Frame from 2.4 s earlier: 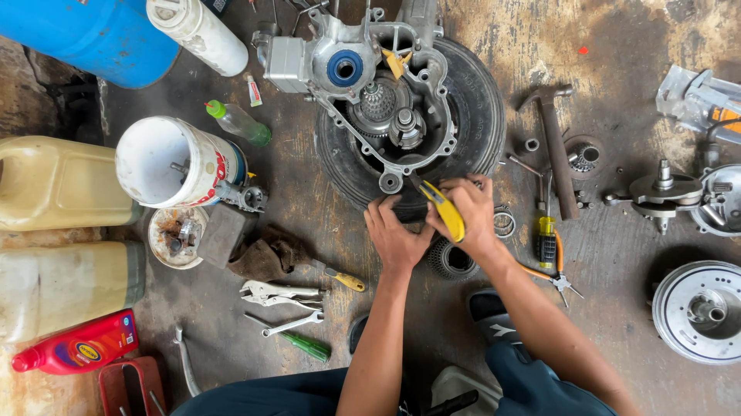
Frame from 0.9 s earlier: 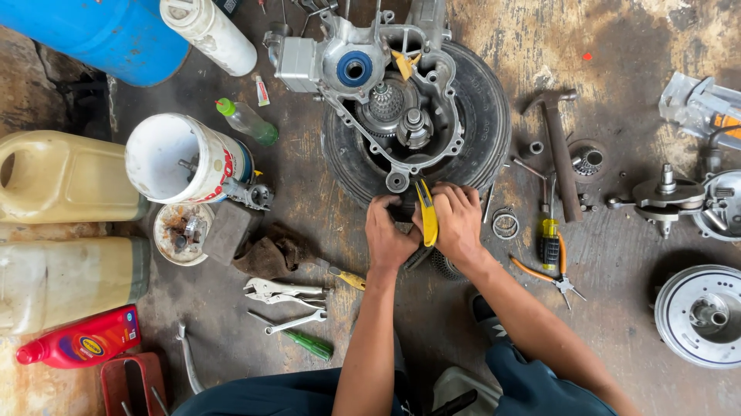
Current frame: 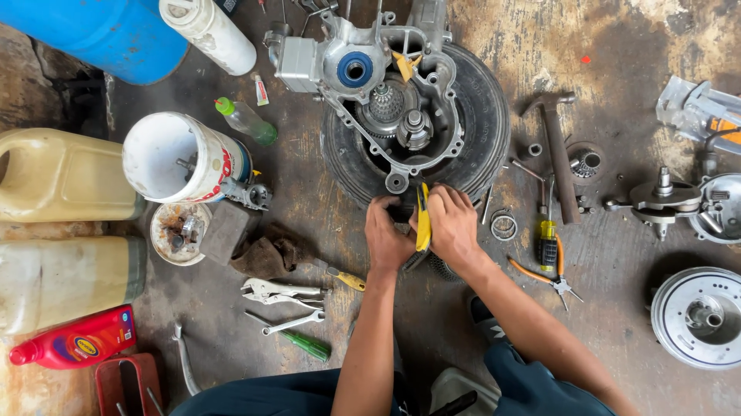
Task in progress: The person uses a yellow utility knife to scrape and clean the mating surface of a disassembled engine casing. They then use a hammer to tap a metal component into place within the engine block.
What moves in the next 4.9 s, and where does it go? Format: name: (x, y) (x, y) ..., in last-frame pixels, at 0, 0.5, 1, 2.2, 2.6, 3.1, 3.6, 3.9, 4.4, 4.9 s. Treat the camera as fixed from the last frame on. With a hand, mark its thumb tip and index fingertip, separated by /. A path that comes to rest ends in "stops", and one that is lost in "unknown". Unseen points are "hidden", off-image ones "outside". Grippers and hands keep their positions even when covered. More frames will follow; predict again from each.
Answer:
yellow utility knife: (423, 218) (427, 220) (456, 215) (462, 171) (460, 170) (460, 172) (459, 172) (460, 171) (461, 167) (465, 164)
left hand: (411, 210)/(398, 201) (416, 210)/(399, 200) (425, 216)/(398, 199) (439, 214)/(410, 200) stops
right hand: (407, 211)/(430, 207) (423, 204)/(432, 213) (440, 213)/(454, 197) (444, 185)/(449, 178) (443, 186)/(446, 177) (441, 186)/(446, 172) (442, 188)/(446, 178) (441, 186)/(447, 178) (438, 186)/(444, 177) (445, 181)/(448, 174)

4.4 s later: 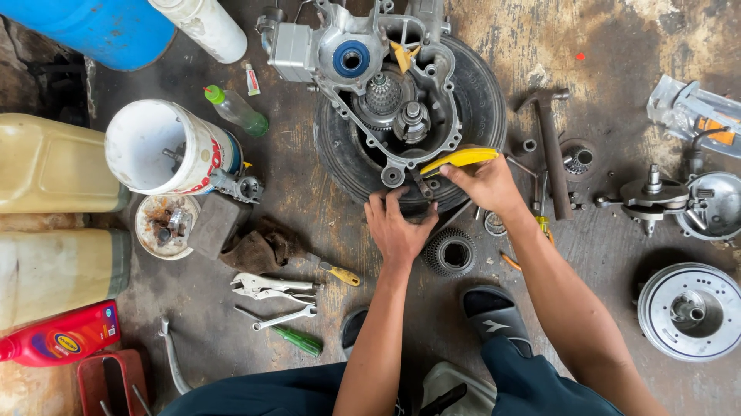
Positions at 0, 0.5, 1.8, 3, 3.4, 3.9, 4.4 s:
yellow utility knife: (463, 157) (467, 154) (465, 157) (473, 156) (472, 156) (487, 152) (475, 165)
left hand: (435, 208)/(406, 191) (434, 208)/(407, 191) (432, 208)/(408, 190) (409, 196)/(407, 199) stops
right hand: (439, 176)/(445, 167) (447, 171)/(450, 164) (444, 172)/(451, 167) (452, 173)/(450, 165) (450, 174)/(450, 167) (466, 165)/(460, 158) (452, 175)/(445, 163)

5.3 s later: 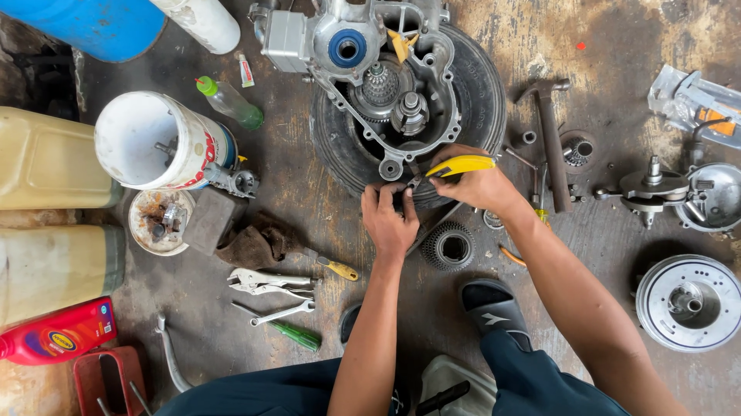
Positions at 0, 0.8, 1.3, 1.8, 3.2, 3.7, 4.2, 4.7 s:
yellow utility knife: (463, 165) (468, 156) (468, 171) (475, 181) (580, 215) (499, 198) stops
flat metal file: (441, 216) (441, 216) (441, 216) (441, 216) (441, 216) (433, 222) (486, 216) (473, 209)
left hand: (405, 188)/(403, 193) (404, 189)/(402, 192) (408, 189)/(403, 193) (411, 192)/(405, 195) (429, 199)/(414, 169) (408, 194)/(409, 168) (404, 194)/(402, 186) (411, 197)/(409, 195)
right hand: (439, 186)/(435, 169) (440, 176)/(441, 162) (440, 178)/(441, 167) (441, 184)/(443, 175) (553, 227)/(576, 239) (460, 212)/(455, 210) (523, 223)/(517, 211) (492, 244)/(490, 203)

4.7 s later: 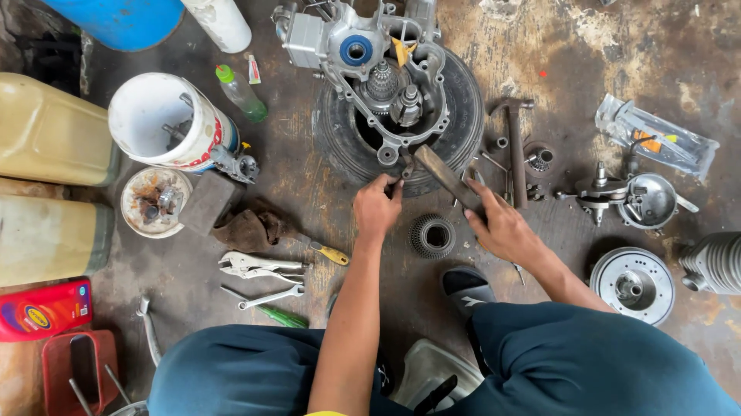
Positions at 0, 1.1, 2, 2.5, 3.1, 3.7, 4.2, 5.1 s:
flat metal file: (454, 185) (441, 185) (461, 185) (439, 184) (432, 181) (459, 181) (455, 183) (422, 140)
left hand: (397, 184)/(394, 183) (400, 187)/(397, 185) (397, 186)/(392, 187) (394, 187)/(393, 185) (393, 186)/(390, 184) (391, 188)/(389, 186) (413, 194)/(411, 173) (384, 118)/(383, 116)
right hand: (469, 218)/(467, 182) (459, 212)/(460, 201) (476, 211)/(475, 197) (459, 211)/(455, 196) (453, 212)/(449, 196) (472, 211)/(476, 191) (468, 208)/(462, 206) (404, 147)/(425, 137)

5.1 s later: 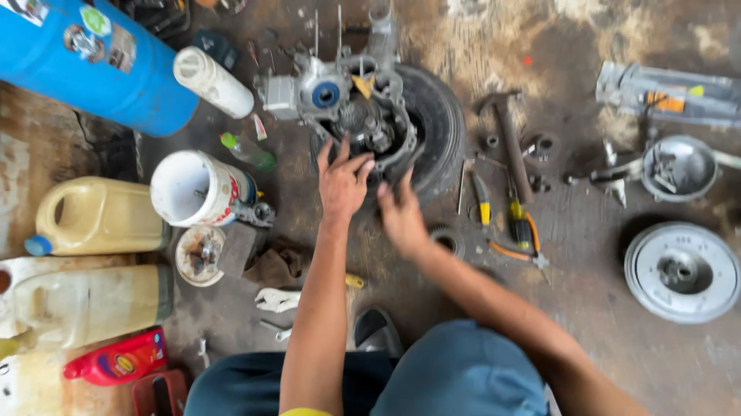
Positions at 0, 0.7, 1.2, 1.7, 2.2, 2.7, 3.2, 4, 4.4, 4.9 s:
flat metal file: (401, 176) (397, 172) (380, 199) (404, 174) (394, 233) (478, 213) (480, 202) (485, 201) (497, 189) (510, 181)
small dark metal piece: hidden hidden hidden hidden hidden hidden hidden hidden (296, 221) (301, 183)
left hand: (372, 159)/(372, 155) (371, 168)/(370, 165) (375, 167)/(375, 169) (376, 172)/(372, 173) (372, 168)/(370, 170) (408, 161)/(370, 165) (399, 175)/(370, 173) (404, 174)/(368, 163) (288, 213)/(316, 219) (300, 182)/(300, 174)
right hand: (380, 187)/(407, 171) (379, 184)/(408, 172) (361, 211)/(394, 191) (380, 185)/(418, 166) (385, 255)/(405, 217) (461, 228)/(490, 198) (469, 215)/(498, 187) (474, 215)/(507, 181) (483, 211)/(512, 183) (494, 209)/(522, 176)

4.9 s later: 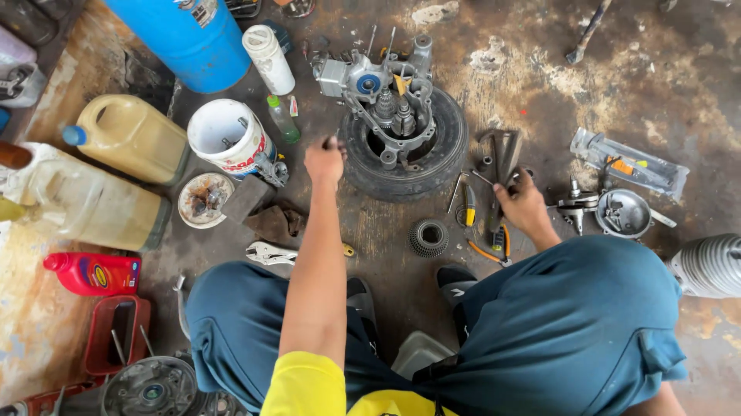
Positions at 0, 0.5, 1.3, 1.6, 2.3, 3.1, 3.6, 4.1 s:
flat metal file: (505, 171) (459, 158) (420, 153) (412, 147) (397, 131) (453, 157) (470, 160) (522, 178)
small dark metal piece: (331, 143) (337, 137) (407, 159) (409, 158) hidden hidden hidden (383, 142)
left hand: (332, 140)/(331, 137) (338, 134)/(341, 137) (415, 158)/(401, 153) (415, 156)/(403, 153) (417, 156)/(406, 149) (427, 134)/(406, 129) (428, 136)/(398, 122) (385, 138)/(390, 134)
right hand: (490, 190)/(514, 171) (469, 182)/(472, 155) (442, 174)/(424, 160) (435, 172)/(416, 155) (414, 148)/(403, 135) (461, 186)/(462, 166) (481, 181)/(486, 158) (511, 197)/(534, 190)

